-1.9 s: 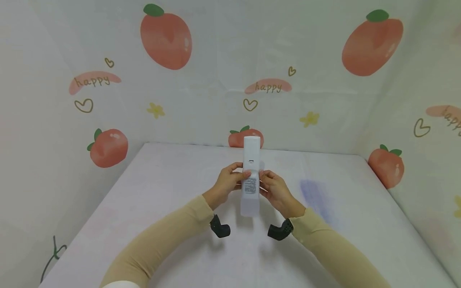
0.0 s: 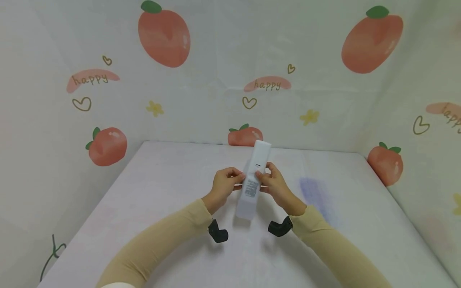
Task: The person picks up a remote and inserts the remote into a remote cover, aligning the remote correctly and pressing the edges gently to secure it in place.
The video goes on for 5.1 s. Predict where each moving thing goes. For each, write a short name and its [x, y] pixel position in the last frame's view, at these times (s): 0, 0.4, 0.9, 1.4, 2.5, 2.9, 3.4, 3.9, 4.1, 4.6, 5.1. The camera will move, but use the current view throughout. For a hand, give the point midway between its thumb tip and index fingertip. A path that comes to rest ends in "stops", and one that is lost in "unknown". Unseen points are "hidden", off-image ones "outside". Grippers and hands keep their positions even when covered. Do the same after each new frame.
left hand: [243, 177] [241, 175] [245, 172] [245, 168] [246, 167] [246, 168] [248, 175] [243, 176] [241, 175] [240, 167] [249, 167]

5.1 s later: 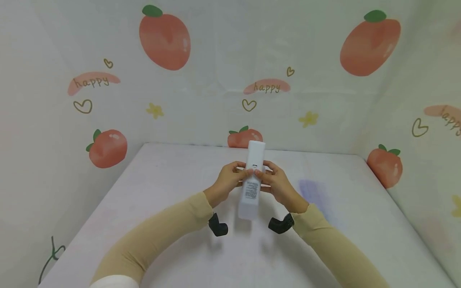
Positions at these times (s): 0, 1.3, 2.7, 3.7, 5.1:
white remote in translucent cover: [252, 180] [248, 182] [247, 186] [251, 188] [249, 194]
left hand: [248, 169] [246, 174] [240, 173] [248, 179] [247, 184]

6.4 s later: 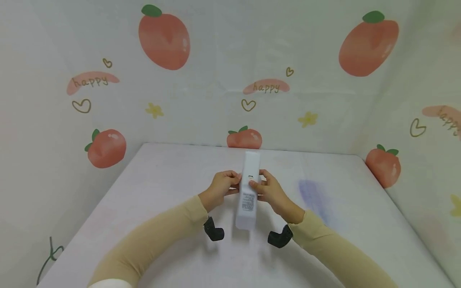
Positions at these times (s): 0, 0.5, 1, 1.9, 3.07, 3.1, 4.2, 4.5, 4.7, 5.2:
left hand: [240, 179] [241, 176] [246, 176] [249, 174] [244, 179] [244, 179] [247, 179] [248, 179] [246, 175] [250, 178]
right hand: [248, 178] [251, 176] [253, 173] [254, 174] [256, 173] [256, 173] [253, 175] [255, 172] [254, 178] [258, 178]

